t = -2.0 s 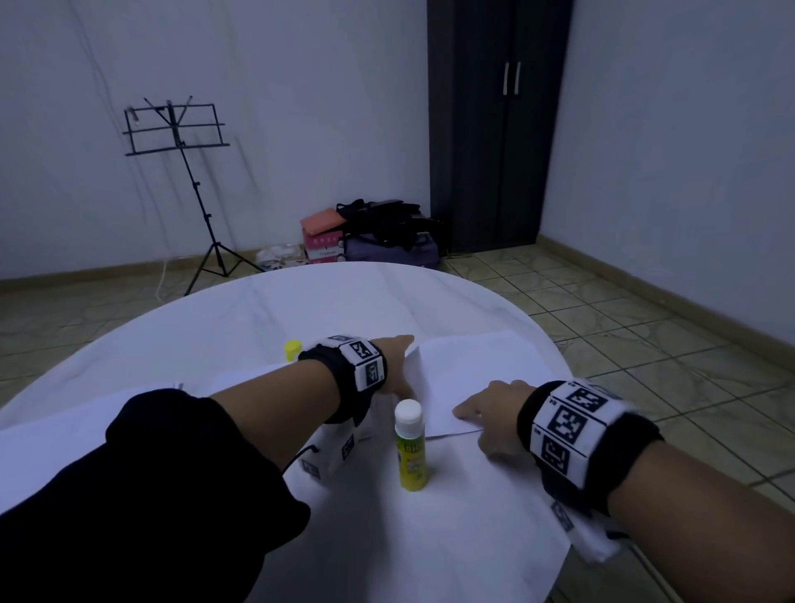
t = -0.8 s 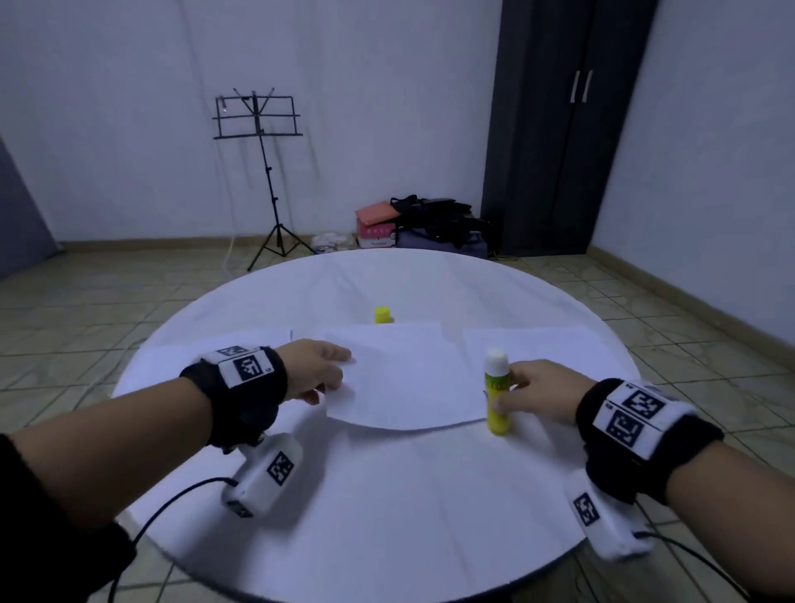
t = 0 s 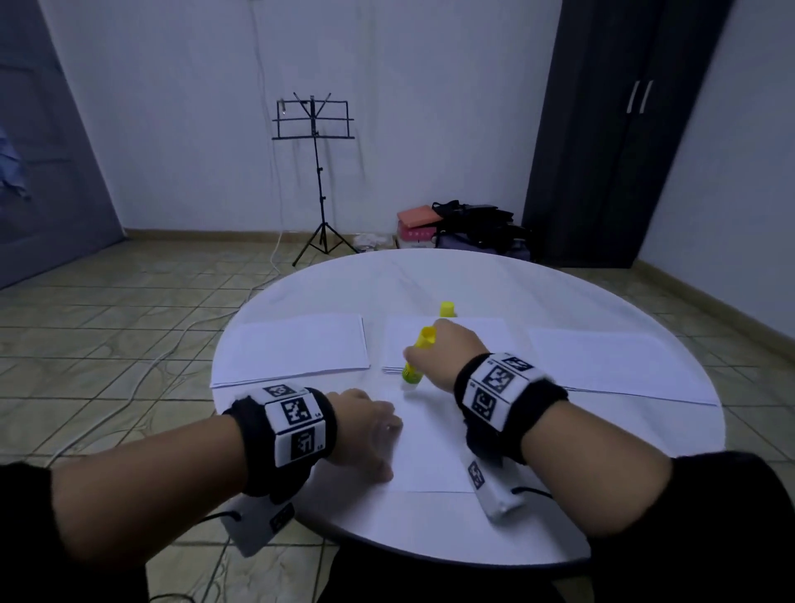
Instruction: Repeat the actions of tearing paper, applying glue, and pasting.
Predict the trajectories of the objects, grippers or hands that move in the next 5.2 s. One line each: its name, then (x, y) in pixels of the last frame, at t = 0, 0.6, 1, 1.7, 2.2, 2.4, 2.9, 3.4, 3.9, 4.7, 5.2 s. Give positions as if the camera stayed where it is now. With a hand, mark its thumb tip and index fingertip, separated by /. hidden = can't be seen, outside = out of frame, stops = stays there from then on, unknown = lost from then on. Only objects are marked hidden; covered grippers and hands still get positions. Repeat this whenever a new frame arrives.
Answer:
yellow glue stick: (419, 357) (524, 368) (394, 404) (551, 413) (567, 433) (563, 394) (583, 378) stops
white paper sheet: (435, 435) (468, 440) (430, 456) (484, 442) (474, 443) (472, 440) (472, 435) (381, 441) stops
left hand: (396, 485)/(393, 440) (397, 486)/(394, 422) (388, 496)/(381, 408) (384, 489)/(413, 413) (380, 489)/(411, 410) (376, 483)/(409, 405) (379, 468)/(407, 401) (365, 430)/(382, 383) (256, 364)/(247, 323) (260, 359)/(244, 284) (250, 333)/(248, 333)
right hand: (410, 350)/(426, 353) (515, 364)/(533, 361) (378, 403)/(401, 403) (539, 408)/(557, 408) (553, 426)/(570, 423) (580, 406)/(576, 384) (574, 401)/(577, 390) (550, 430)/(576, 422) (357, 366)/(361, 361) (333, 371)/(340, 367) (328, 354)/(352, 334)

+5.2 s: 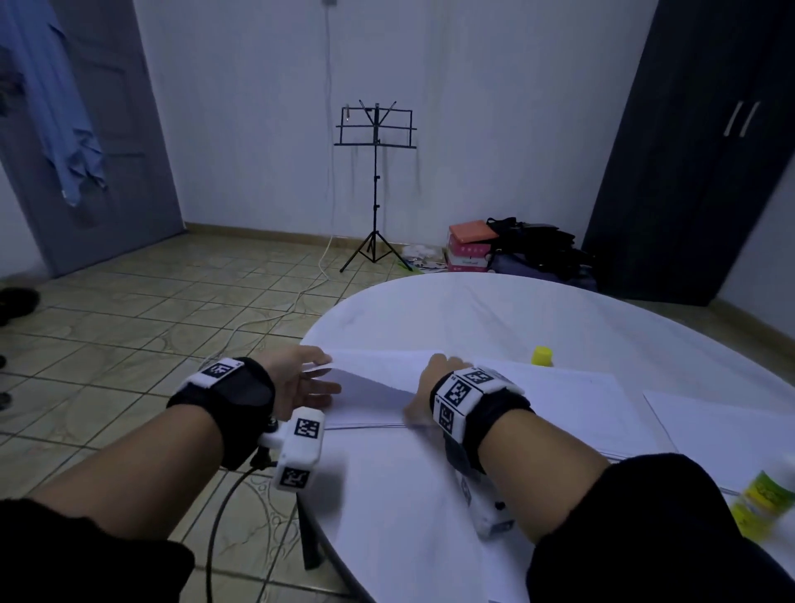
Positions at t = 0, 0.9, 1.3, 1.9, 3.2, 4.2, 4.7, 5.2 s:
white paper sheet: (379, 372) (533, 419) (656, 551) (649, 573) (644, 569) (633, 559) (628, 567) (638, 563)
left hand: (327, 367)/(327, 369) (440, 431)/(434, 368) (518, 550)/(521, 523) (514, 564)/(512, 538) (507, 568)/(508, 541) (502, 566)/(505, 534) (520, 545)/(504, 506) (571, 601)/(545, 479)
right hand: (412, 403)/(438, 378) (613, 465)/(614, 434) outside outside outside outside/(741, 575) outside/(691, 538) outside/(704, 550)

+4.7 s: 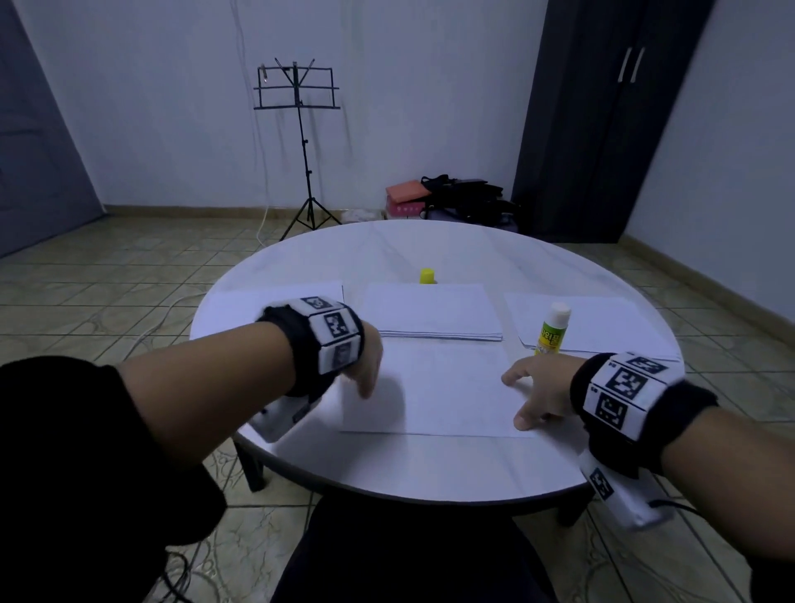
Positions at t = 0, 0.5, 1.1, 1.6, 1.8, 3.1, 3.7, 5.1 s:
white paper sheet: (437, 389) (449, 390) (416, 394) (432, 400) (437, 399) (423, 298) (423, 304) (413, 283)
left hand: (374, 396)/(370, 377) (410, 426)/(409, 359) (339, 444)/(350, 379) (340, 446)/(350, 364) (340, 435)/(359, 339) (365, 315)/(363, 287) (395, 343)/(378, 309) unknown
right hand: (517, 423)/(503, 377) (515, 422)/(512, 384) (382, 436)/(360, 388) (501, 441)/(465, 372) (522, 452)/(487, 374) (472, 303)/(463, 298) (450, 341)/(467, 316) (593, 343)/(588, 347)

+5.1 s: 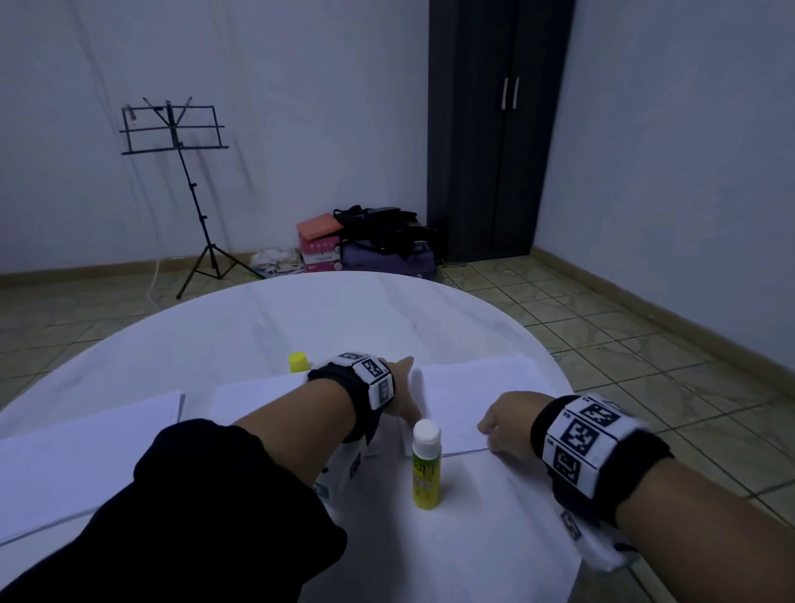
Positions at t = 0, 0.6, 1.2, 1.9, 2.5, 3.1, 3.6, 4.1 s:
white paper sheet: (478, 395) (472, 398) (479, 396) (478, 393) (472, 387) (473, 379) (318, 392) (282, 523)
right hand: (490, 434)/(489, 434) (482, 437)/(490, 422) (476, 446)/(495, 441) (451, 460)/(484, 443) (540, 414)/(539, 418) (521, 414)/(533, 429) (447, 502)/(458, 432) (411, 474)/(421, 480)

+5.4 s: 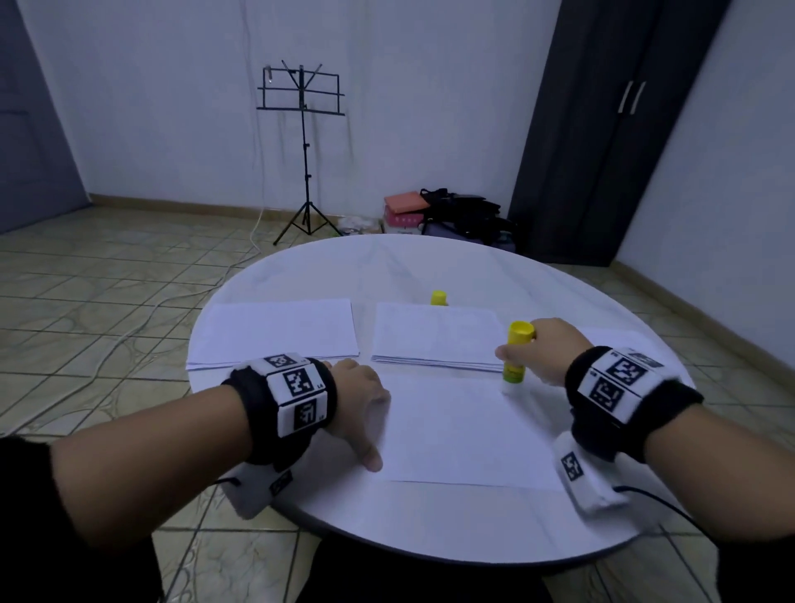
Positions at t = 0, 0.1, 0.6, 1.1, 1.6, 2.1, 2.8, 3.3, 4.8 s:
yellow glue stick: (515, 356) (469, 351) (412, 419) (542, 405) (550, 412) (572, 369) (580, 375) stops
white paper sheet: (462, 431) (455, 429) (455, 450) (472, 431) (470, 432) (462, 430) (403, 434) stops
white paper sheet: (276, 331) (276, 331) (276, 331) (276, 331) (276, 331) (276, 331) (276, 331) (276, 331) (270, 314)
left hand: (381, 469)/(384, 407) (380, 470)/(385, 398) (373, 473)/(397, 395) (373, 479)/(399, 394) (370, 475)/(398, 390) (368, 465)/(385, 381) (378, 469)/(386, 374) (271, 373)/(267, 332) (234, 314)/(229, 315)
right hand: (498, 350)/(525, 358) (452, 341)/(476, 353) (392, 417)/(421, 416) (527, 402)/(544, 402) (531, 410)/(555, 410) (562, 379)/(566, 368) (552, 421)/(584, 417) (346, 355)/(373, 356) (290, 352)/(311, 337)

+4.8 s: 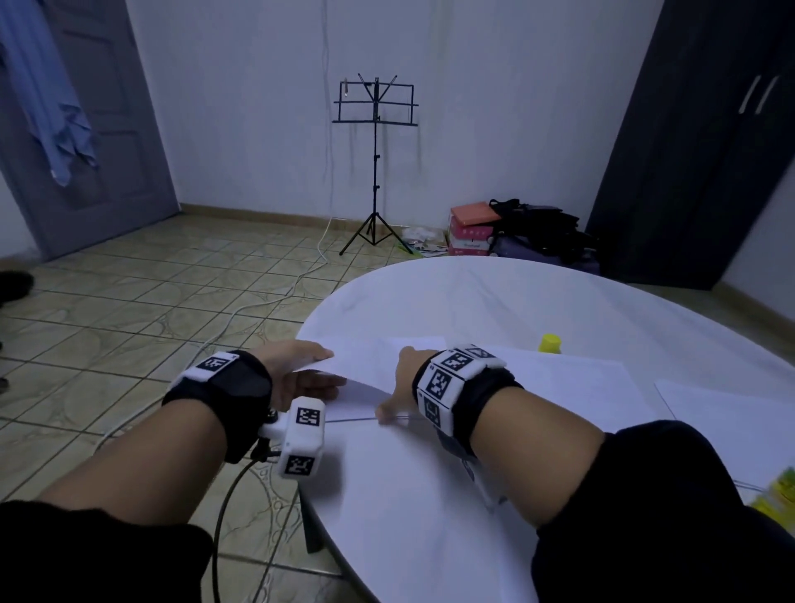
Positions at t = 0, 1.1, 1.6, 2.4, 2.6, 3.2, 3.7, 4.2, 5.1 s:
white paper sheet: (373, 363) (525, 402) (671, 558) (653, 564) (653, 566) (651, 561) (650, 559) (638, 562) (636, 557)
left hand: (330, 357)/(325, 358) (437, 429)/(424, 381) (524, 566)/(534, 520) (514, 579)/(523, 530) (514, 580)/(526, 536) (510, 578)/(521, 534) (507, 578)/(521, 536) (518, 580)/(512, 516) (503, 584)/(507, 460)
right hand: (390, 405)/(411, 387) (635, 460)/(618, 396) outside outside outside outside outside outside/(725, 555) outside/(735, 582)

